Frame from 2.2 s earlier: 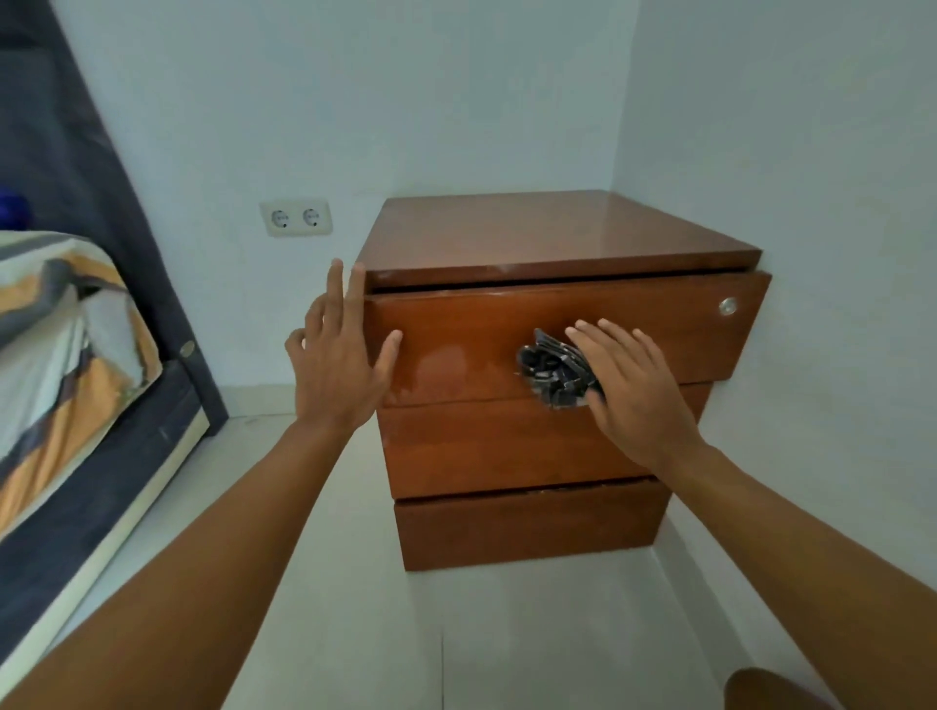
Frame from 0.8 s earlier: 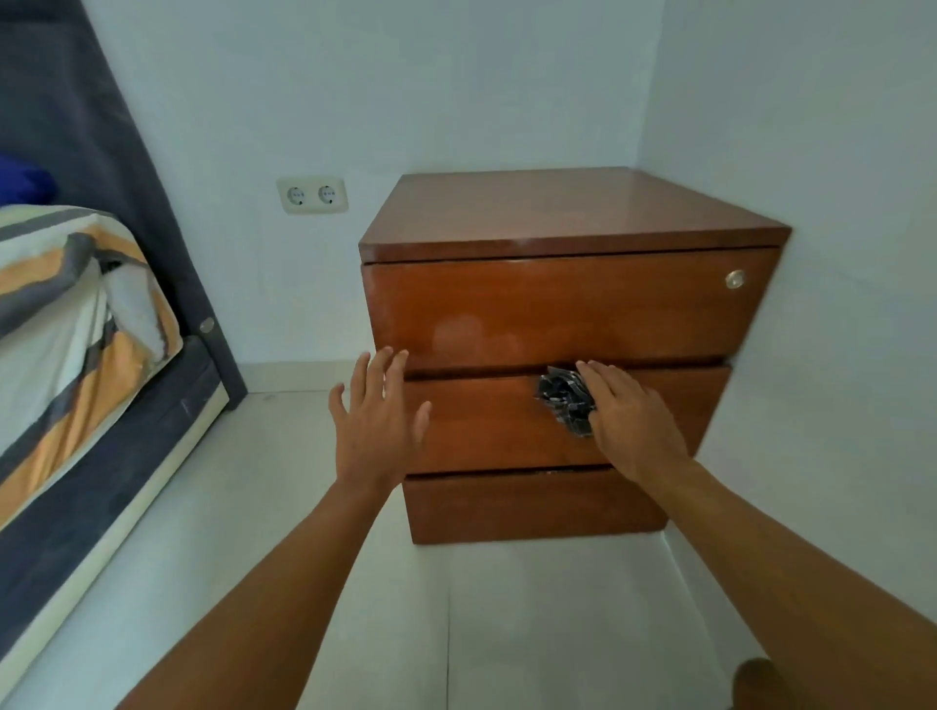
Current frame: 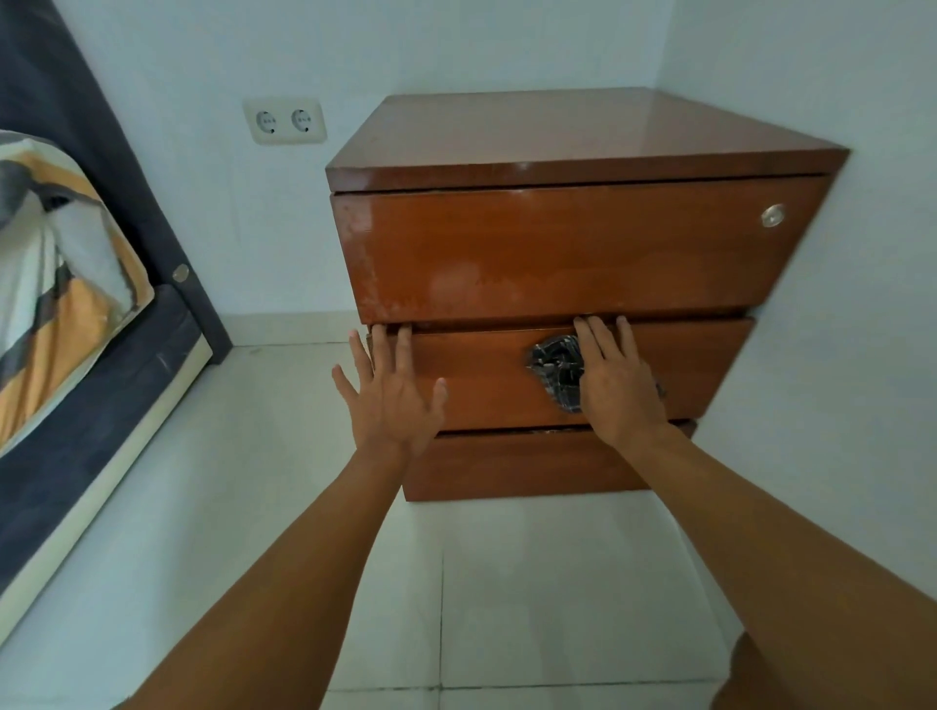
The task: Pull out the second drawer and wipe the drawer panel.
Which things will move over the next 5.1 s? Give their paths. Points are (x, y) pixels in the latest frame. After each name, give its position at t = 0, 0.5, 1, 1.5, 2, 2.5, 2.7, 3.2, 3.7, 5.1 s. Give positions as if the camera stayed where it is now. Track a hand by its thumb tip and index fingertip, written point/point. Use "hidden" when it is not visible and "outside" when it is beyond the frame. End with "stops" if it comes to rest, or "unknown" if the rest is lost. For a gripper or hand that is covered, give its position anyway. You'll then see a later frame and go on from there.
dark checked cloth: (559, 370) (561, 370) (531, 340) (415, 342) (498, 343) (697, 337) (706, 334) (638, 366) (612, 363) (550, 379)
plain wooden drawer: (545, 376) (552, 383) (554, 390) (547, 385) (553, 390) (557, 391) (555, 392) (556, 384) (547, 376) (536, 376)
left hand: (444, 375)/(403, 327) (449, 387)/(408, 341) (405, 380)/(374, 329) (371, 396)/(379, 355) (381, 401)/(373, 343) (390, 401)/(370, 344) (394, 402)/(370, 342) (415, 407)/(373, 335) (433, 412)/(390, 341) (379, 381)/(377, 330)
right hand: (588, 381)/(585, 320) (595, 369)/(591, 331) (567, 337)/(553, 295) (383, 376)/(381, 340) (485, 374)/(484, 328) (703, 368)/(695, 323) (721, 360)/(710, 325) (681, 410)/(664, 355) (616, 405)/(625, 337) (515, 413)/(525, 374)

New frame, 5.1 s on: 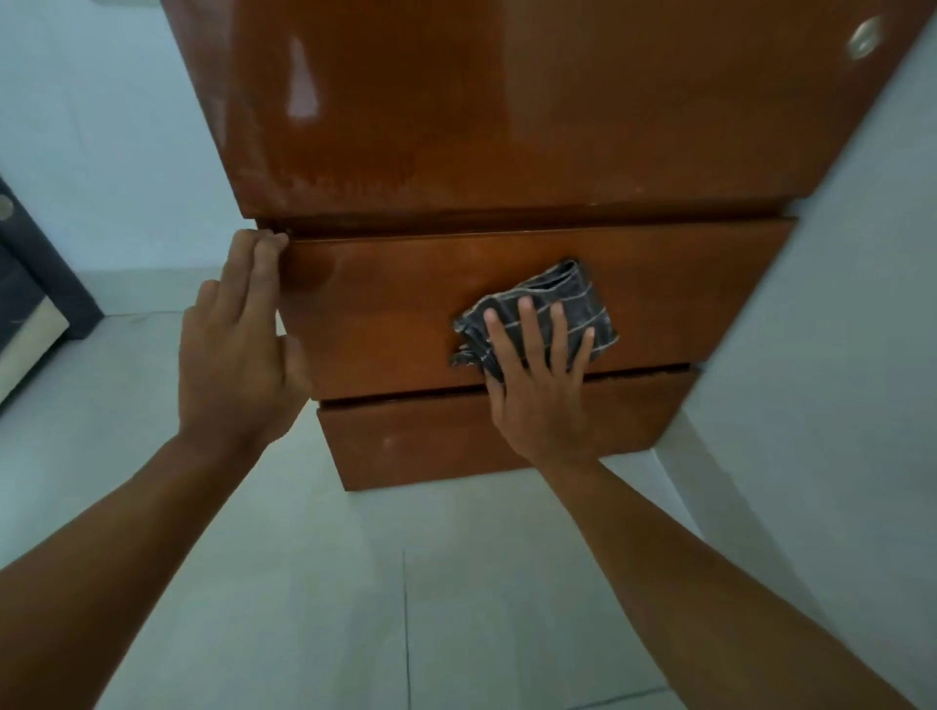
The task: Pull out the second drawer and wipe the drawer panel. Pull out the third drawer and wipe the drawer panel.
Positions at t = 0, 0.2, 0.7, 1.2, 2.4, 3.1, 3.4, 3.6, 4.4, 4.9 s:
dark checked cloth: (536, 318) (656, 308) (529, 318) (419, 319) (578, 244) (651, 372) (598, 438) (573, 433) (565, 435) (565, 436)
plain wooden drawer: (490, 429) (490, 429) (490, 429) (490, 429) (490, 429) (490, 429) (490, 429) (511, 430) (512, 433) (519, 443)
left hand: (287, 321)/(278, 239) (299, 324)/(277, 240) (315, 320)/(283, 249) (310, 310)/(268, 239) (332, 310)/(275, 235) (334, 401)/(299, 334) (364, 462)/(332, 409) (377, 451)/(344, 396) (397, 452)/(352, 406) (399, 451)/(349, 419)
right hand: (490, 368)/(504, 310) (601, 339)/(642, 290) (511, 366)/(521, 306) (386, 386)/(370, 325) (559, 328)/(555, 239) (664, 411)/(668, 362) (619, 463)/(616, 415) (599, 459)/(586, 377) (585, 453)/(580, 379) (585, 447)/(584, 400)

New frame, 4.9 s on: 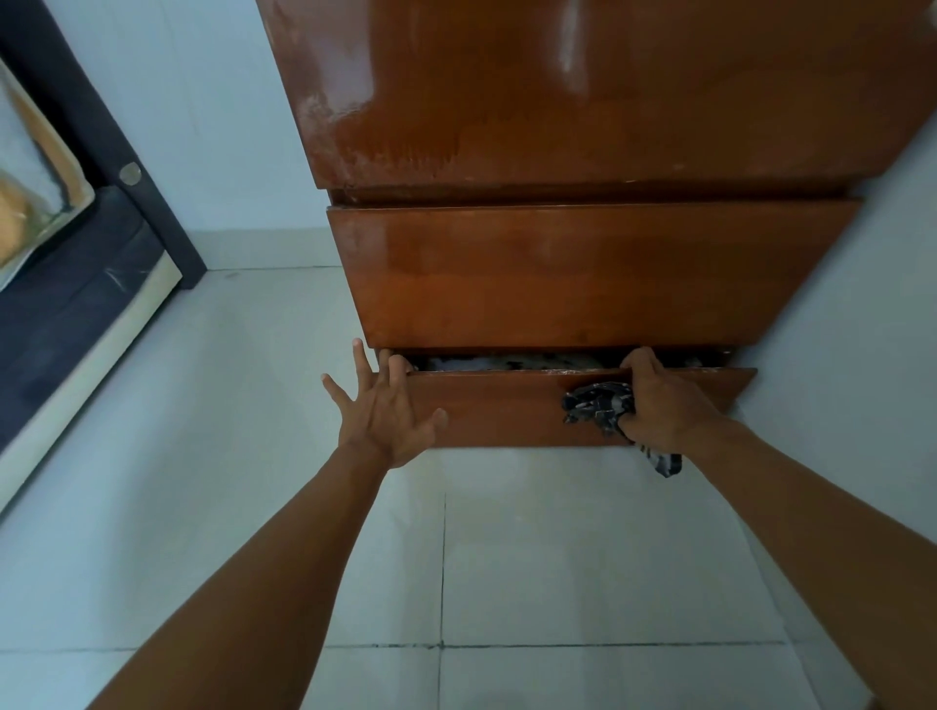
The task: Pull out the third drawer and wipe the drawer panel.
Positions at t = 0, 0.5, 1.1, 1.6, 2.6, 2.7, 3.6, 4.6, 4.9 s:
dark checked cloth: (603, 407) (506, 396) (411, 376) (602, 379) (632, 422) (603, 408) (592, 398) (464, 406) (496, 409)
left hand: (446, 405)/(406, 374) (407, 427)/(386, 361) (394, 432)/(392, 396) (416, 419)/(391, 368) (434, 429)/(394, 371) (430, 429)/(394, 372) (435, 420)/(404, 366) (395, 415)/(391, 359) (410, 404)/(396, 355)
right hand: (622, 419)/(626, 375) (543, 428)/(528, 365) (393, 416)/(401, 358) (596, 414)/(600, 356) (661, 456)/(653, 408) (642, 447)/(629, 383) (621, 434)/(620, 361) (421, 424)/(433, 380) (473, 425)/(452, 393)

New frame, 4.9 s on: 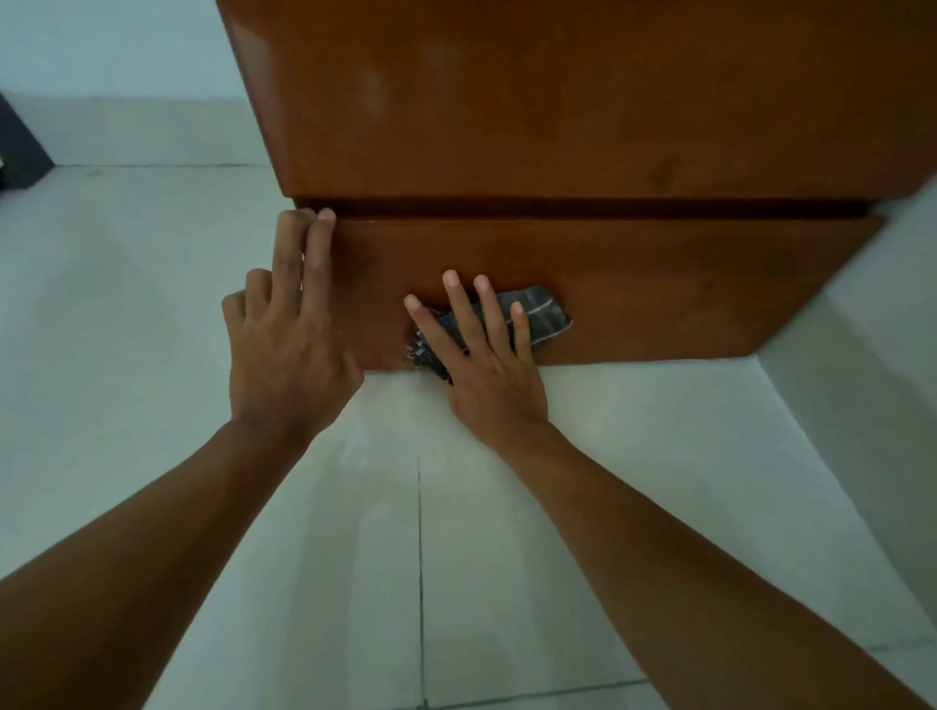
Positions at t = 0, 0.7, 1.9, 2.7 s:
dark checked cloth: (492, 326) (767, 304) hidden hidden
left hand: (354, 304)/(325, 222) (355, 337)/(325, 223) unknown
right hand: (455, 355)/(423, 300) (735, 334)/(808, 249) unknown

